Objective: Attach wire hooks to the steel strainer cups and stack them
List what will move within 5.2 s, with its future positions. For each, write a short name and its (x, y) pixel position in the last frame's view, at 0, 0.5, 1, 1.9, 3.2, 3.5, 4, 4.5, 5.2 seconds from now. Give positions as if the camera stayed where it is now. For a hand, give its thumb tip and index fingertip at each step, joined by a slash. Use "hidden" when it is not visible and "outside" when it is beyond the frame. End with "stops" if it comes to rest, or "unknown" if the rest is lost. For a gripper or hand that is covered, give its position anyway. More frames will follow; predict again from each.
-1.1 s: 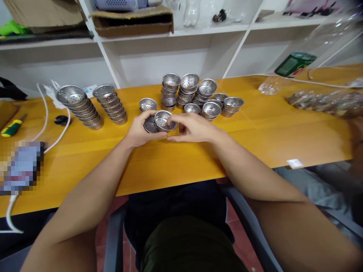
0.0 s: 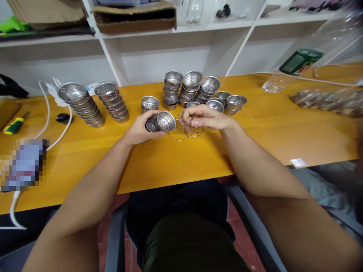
steel strainer cup: (166, 122) (166, 118) (162, 128) (157, 136) stops
steel strainer cup: (152, 125) (155, 122) (146, 109) (163, 120) (155, 127) stops
left hand: (167, 135)/(164, 116) (170, 132)/(162, 112) (159, 126)/(134, 89) (169, 131)/(162, 109) (156, 137)/(157, 118) (157, 139)/(158, 120) (158, 137)/(159, 119) (155, 135)/(152, 119) (152, 112)/(141, 97)
right hand: (183, 129)/(188, 126) (169, 132)/(167, 110) (162, 138)/(162, 124) (161, 129)/(166, 129) (161, 132)/(156, 119) (161, 134)/(156, 122) (158, 132)/(157, 121) (157, 131)/(155, 122) (159, 124)/(158, 118)

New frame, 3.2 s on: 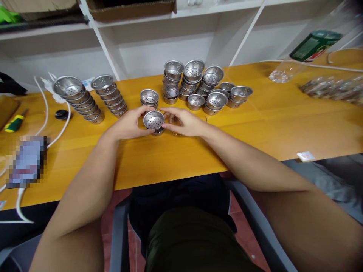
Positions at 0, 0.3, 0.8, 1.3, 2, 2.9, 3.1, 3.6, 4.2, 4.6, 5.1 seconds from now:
steel strainer cup: (149, 97) (149, 97) (149, 97) (149, 97) (143, 102) (158, 108) (159, 108) (159, 110) (151, 115) stops
thin wire hook: hidden hidden hidden hidden hidden (161, 109) (162, 110) (177, 102) (177, 120) hidden hidden
left hand: (156, 132)/(156, 112) (157, 134)/(157, 114) (158, 132)/(158, 114) (154, 130)/(152, 114) (151, 107)/(139, 91) (165, 124)/(161, 96) (166, 124)/(162, 97) (166, 125)/(157, 95) (155, 127)/(152, 102) (156, 124)/(153, 110) (144, 107)/(137, 94)
right hand: (161, 127)/(155, 113) (161, 129)/(156, 116) (158, 127)/(156, 116) (157, 126)/(155, 117) (158, 118)/(157, 112) (164, 119)/(167, 118) (164, 118)/(168, 115) (176, 103)/(175, 107) (172, 116)/(172, 112) (159, 120)/(156, 111) (161, 120)/(158, 110)

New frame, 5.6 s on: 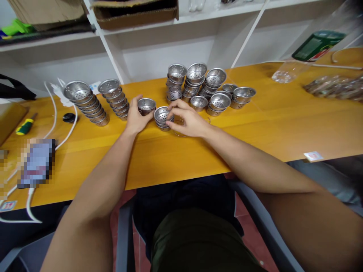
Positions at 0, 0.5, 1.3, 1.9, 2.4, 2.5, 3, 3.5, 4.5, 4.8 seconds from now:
steel strainer cup: (163, 116) (167, 112) (168, 112) (170, 112) hidden hidden hidden hidden hidden hidden
steel strainer cup: (146, 107) (143, 101) (166, 112) (161, 102) (168, 106) (168, 105) (168, 105) (168, 106) (170, 102) (170, 102)
steel strainer cup: hidden (151, 128) (151, 128) (151, 128) hidden hidden hidden hidden (153, 117) (158, 117)
left hand: (157, 111)/(140, 95) (158, 113)/(140, 90) (173, 122)/(167, 103) (167, 114)/(152, 93) (171, 116)/(162, 97) (170, 115)/(162, 97) (169, 113)/(163, 98) (169, 113)/(162, 98) (154, 129)/(156, 106) (158, 131)/(160, 107)
right hand: (165, 124)/(166, 120) (168, 117)/(166, 110) (164, 125)/(171, 123) (182, 116)/(188, 114) (172, 109)/(167, 98) (172, 111)/(166, 97) (170, 111)/(166, 99) (170, 111)/(165, 100) (160, 130)/(154, 127) (161, 129)/(164, 127)

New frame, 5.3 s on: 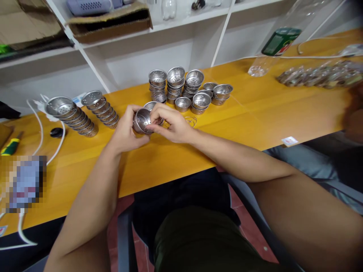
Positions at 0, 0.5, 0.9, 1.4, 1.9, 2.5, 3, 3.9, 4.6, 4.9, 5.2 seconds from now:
steel strainer cup: (144, 122) (137, 106) (151, 106) (151, 106) (150, 104) (136, 101) (137, 100) (137, 100) (137, 100) hidden hidden
steel strainer cup: (183, 104) (183, 104) (183, 104) (183, 104) (183, 104) (181, 104) (155, 112) (157, 125) (127, 92) (134, 95) (135, 95)
left hand: (157, 137)/(145, 114) (148, 118)/(130, 97) (155, 117)/(143, 98) (150, 114)/(144, 98) (147, 113)/(143, 98) (142, 115)/(122, 99) (167, 131)/(150, 102) (162, 138)/(159, 114) (137, 103)/(113, 84) (140, 105)/(124, 88) (131, 102)/(127, 90)
right hand: (147, 131)/(153, 126) (169, 124)/(175, 120) (158, 112)/(154, 97) (155, 112)/(152, 99) (153, 110)/(150, 99) (178, 106)/(176, 106) (158, 119)/(160, 120) (158, 122)/(165, 121) (162, 114)/(160, 108) (140, 105)/(136, 89) (133, 96)/(133, 88)

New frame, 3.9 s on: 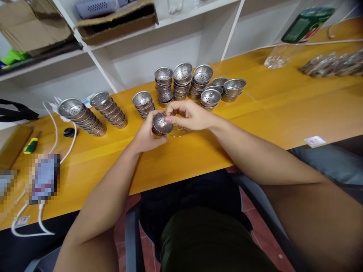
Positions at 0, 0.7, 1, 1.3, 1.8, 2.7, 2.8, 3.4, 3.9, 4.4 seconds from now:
steel strainer cup: (162, 125) (133, 91) (139, 94) (140, 94) (140, 94) (130, 89) stops
steel strainer cup: (163, 75) (163, 75) (163, 75) (163, 75) (163, 75) (163, 75) (162, 76) (161, 65) (152, 117) (157, 127)
steel strainer cup: hidden hidden hidden hidden hidden (163, 87) (163, 87) (157, 80) (153, 131) (155, 139)
left hand: (168, 137)/(164, 113) (142, 101)/(118, 84) (145, 104)/(130, 87) (136, 101)/(133, 89) (139, 102)/(133, 90) (154, 115)/(147, 115) (155, 116)/(149, 115) (158, 118)/(152, 112) (163, 128)/(155, 111) (161, 134)/(163, 123)
right hand: (164, 121)/(171, 120) (167, 112)/(166, 106) (146, 104)/(141, 88) (138, 95)/(138, 87) (136, 98)/(137, 89) (151, 83)/(150, 72) (156, 85)/(159, 82) (154, 82)/(158, 84) (161, 129)/(158, 131) (165, 130)/(168, 128)

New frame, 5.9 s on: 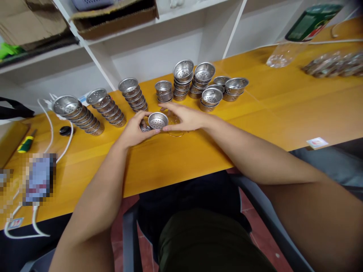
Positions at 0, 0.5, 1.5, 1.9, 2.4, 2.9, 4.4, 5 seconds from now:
steel strainer cup: (145, 126) (135, 116) (149, 120) (149, 119) (143, 112) (152, 118) stops
steel strainer cup: (163, 87) (163, 87) (163, 87) (163, 87) (163, 87) (163, 87) (169, 91) (162, 80)
steel strainer cup: hidden hidden hidden hidden hidden (163, 95) (163, 95) (155, 98)
left hand: (160, 131)/(154, 116) (154, 127)/(132, 95) (159, 131)/(152, 110) (158, 130)/(153, 110) (157, 124)/(143, 104) (159, 129)/(151, 111) (161, 127)/(151, 109) (154, 120)/(141, 100)
right hand: (162, 129)/(156, 110) (155, 127)/(156, 114) (154, 129)/(157, 125) (151, 127)/(156, 124) (161, 113)/(173, 113) (164, 119)/(158, 108) (168, 102)/(167, 101) (162, 98)/(159, 98)

